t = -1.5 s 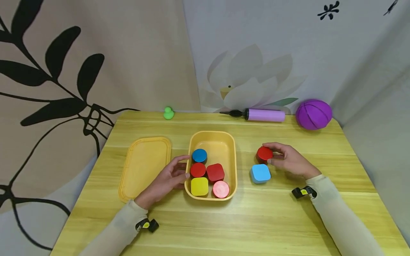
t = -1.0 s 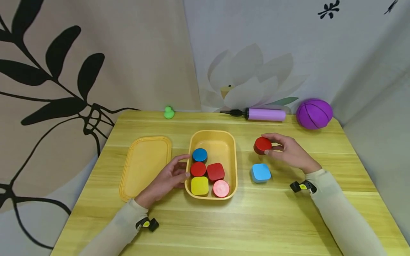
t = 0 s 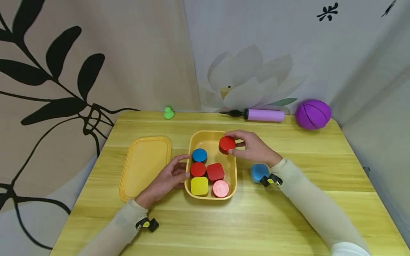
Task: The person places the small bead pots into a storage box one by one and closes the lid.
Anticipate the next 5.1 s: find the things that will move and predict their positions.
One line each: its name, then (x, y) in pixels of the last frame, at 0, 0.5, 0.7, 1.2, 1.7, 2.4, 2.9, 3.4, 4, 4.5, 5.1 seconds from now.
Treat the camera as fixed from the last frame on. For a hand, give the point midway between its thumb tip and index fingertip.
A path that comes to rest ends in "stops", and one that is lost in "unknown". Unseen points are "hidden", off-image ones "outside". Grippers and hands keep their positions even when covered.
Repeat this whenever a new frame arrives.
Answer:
red round bead pot: (227, 145) (214, 153) (213, 156) stops
light blue square bead pot: (259, 173) (259, 173) (259, 173) (259, 173) (259, 173) (259, 173) (259, 173) (261, 172) (260, 172) (256, 158) (236, 138)
right hand: (223, 143) (209, 153) (209, 156) (207, 158) (210, 152) (233, 149) (249, 161) (254, 172) (253, 171) (249, 158) (229, 138)

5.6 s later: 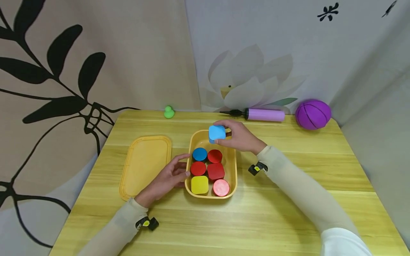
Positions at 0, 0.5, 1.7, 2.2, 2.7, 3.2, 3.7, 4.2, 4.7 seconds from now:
light blue square bead pot: (217, 134) (207, 136) (203, 142) stops
left hand: (187, 163) (187, 163) (187, 163) (187, 163) (180, 164) (155, 167) (130, 169) (115, 174) (116, 176)
right hand: (211, 134) (201, 136) (200, 141) (200, 141) (194, 148) (174, 160) (153, 169) (150, 175) (159, 179)

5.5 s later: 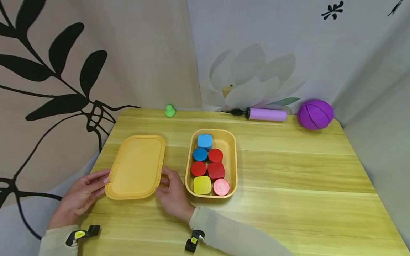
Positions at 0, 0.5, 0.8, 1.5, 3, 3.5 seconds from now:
yellow storage box lid: (136, 167) (134, 160) (145, 154) (181, 139) (213, 143) (212, 159)
left hand: (106, 175) (102, 169) (113, 164) (148, 149) (177, 145) (182, 157)
right hand: (155, 177) (154, 170) (166, 157) (207, 133) (239, 138) (236, 150)

